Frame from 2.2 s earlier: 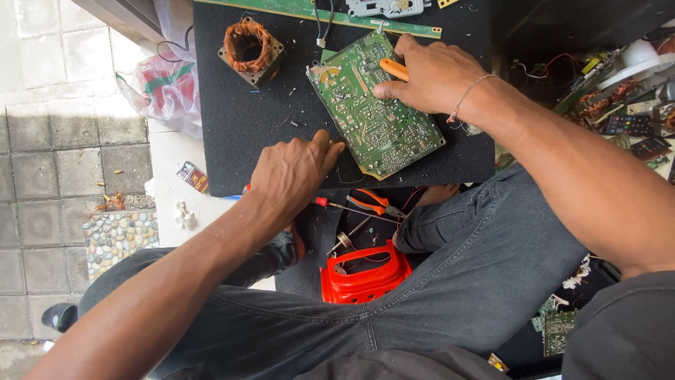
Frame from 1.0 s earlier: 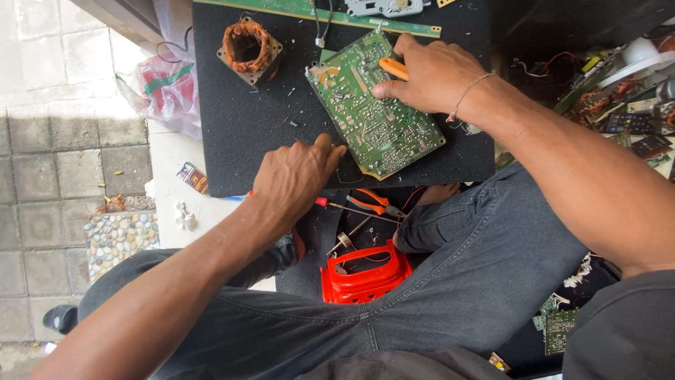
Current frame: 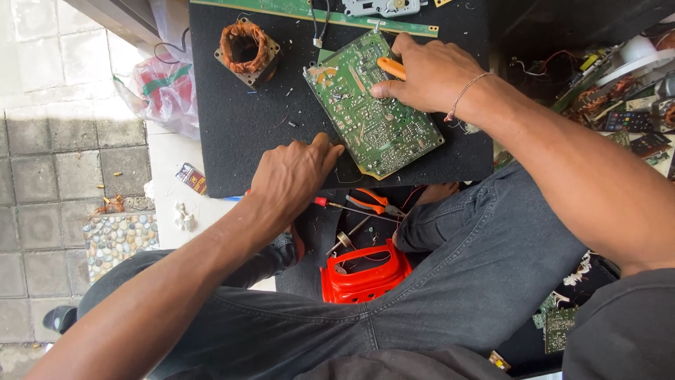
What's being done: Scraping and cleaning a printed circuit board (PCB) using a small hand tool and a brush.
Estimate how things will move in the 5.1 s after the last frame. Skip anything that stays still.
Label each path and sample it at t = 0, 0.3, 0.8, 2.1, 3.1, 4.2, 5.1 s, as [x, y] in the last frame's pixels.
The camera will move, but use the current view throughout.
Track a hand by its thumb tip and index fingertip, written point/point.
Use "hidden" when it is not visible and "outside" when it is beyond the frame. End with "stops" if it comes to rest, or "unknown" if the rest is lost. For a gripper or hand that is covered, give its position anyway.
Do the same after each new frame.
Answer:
orange-handled hand tool: [393, 68] [393, 67] [393, 67] [381, 51] [365, 60] stops
right hand: [372, 93]/[401, 59] [373, 93]/[399, 56] [372, 92]/[399, 56] [352, 100]/[384, 39] [340, 125]/[366, 40] stops

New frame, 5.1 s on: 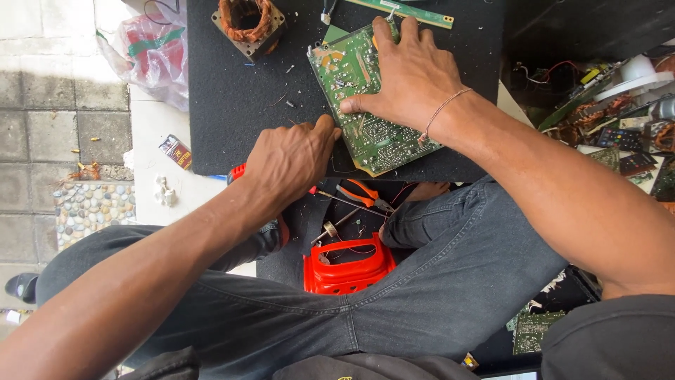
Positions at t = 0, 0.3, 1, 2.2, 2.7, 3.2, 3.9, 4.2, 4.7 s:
orange-handled hand tool: [376, 42] [375, 43] [376, 41] [375, 41] [375, 40] [374, 41] [379, 39] [379, 40] [391, 40]
screwdriver with thick red and black handle: [238, 171] [239, 171] [238, 170] [240, 172] [240, 172] [241, 173] [238, 168] [228, 161] [224, 165]
left hand: [337, 132]/[317, 140] [336, 132]/[317, 137] [337, 130]/[318, 134] [337, 133]/[320, 137] [339, 133]/[320, 137] [339, 133]/[320, 134] [344, 139]/[320, 145] [335, 140]/[308, 148] [326, 148]/[299, 151]
right hand: [342, 110]/[379, 19] [342, 111]/[379, 21] [341, 110]/[379, 20] [341, 111]/[379, 20] [342, 110]/[378, 20] [343, 110]/[376, 20] [349, 104]/[379, 27] [351, 117]/[379, 24] [364, 67]/[375, 15]

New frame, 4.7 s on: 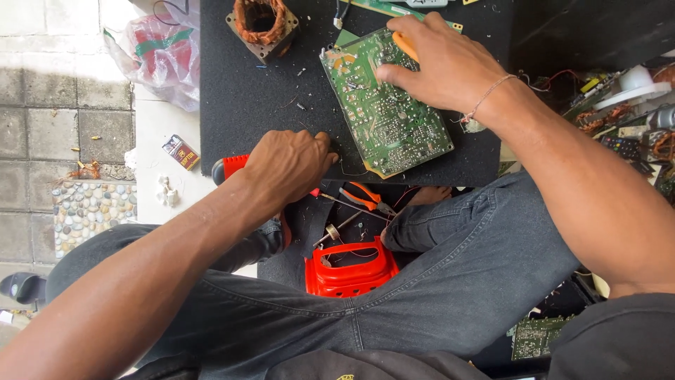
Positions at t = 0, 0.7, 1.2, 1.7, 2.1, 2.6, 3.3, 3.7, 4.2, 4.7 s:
large green circuit board: [387, 102] [388, 102] [379, 79] [384, 47] [391, 49] stops
orange-handled hand tool: [406, 46] [407, 43] [415, 13] [453, 6] [463, 22] [457, 43] [429, 44] [450, 46] [442, 52] [436, 11]
screwdriver with thick red and black handle: [235, 166] [235, 162] [233, 157] [234, 156] [237, 149] [236, 148] hidden hidden hidden hidden
left hand: [337, 151]/[310, 154] [335, 152]/[311, 154] [334, 154]/[309, 153] [333, 153]/[313, 150] [330, 152]/[313, 150] [341, 153]/[319, 150] [336, 161]/[316, 170] [349, 155]/[332, 157] [354, 169]/[356, 157] [341, 84]/[325, 82]
right hand: [379, 73]/[391, 22] [382, 73]/[391, 21] [394, 38]/outside [433, 29]/outside [449, 44]/outside [453, 53]/[432, 20] [435, 63]/[418, 42] [451, 58]/[427, 41] [442, 63]/[421, 44] [420, 35]/[431, 18]

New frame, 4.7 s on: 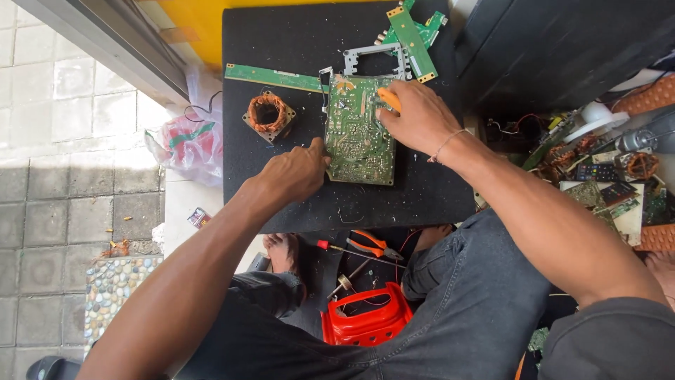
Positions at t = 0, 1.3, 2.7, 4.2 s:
large green circuit board: [362, 130] [358, 162] stops
orange-handled hand tool: [389, 99] [379, 113] [383, 122] [385, 123]
screwdriver with thick red and black handle: hidden [263, 168] [297, 181] [295, 169]
left hand: [325, 157]/[314, 157] [340, 132]/[327, 142] [379, 172]/[373, 151] [377, 165]/[364, 159]
right hand: [380, 116]/[387, 104] [362, 131]/[374, 121] [374, 149]/[378, 107] [375, 151]/[379, 107]

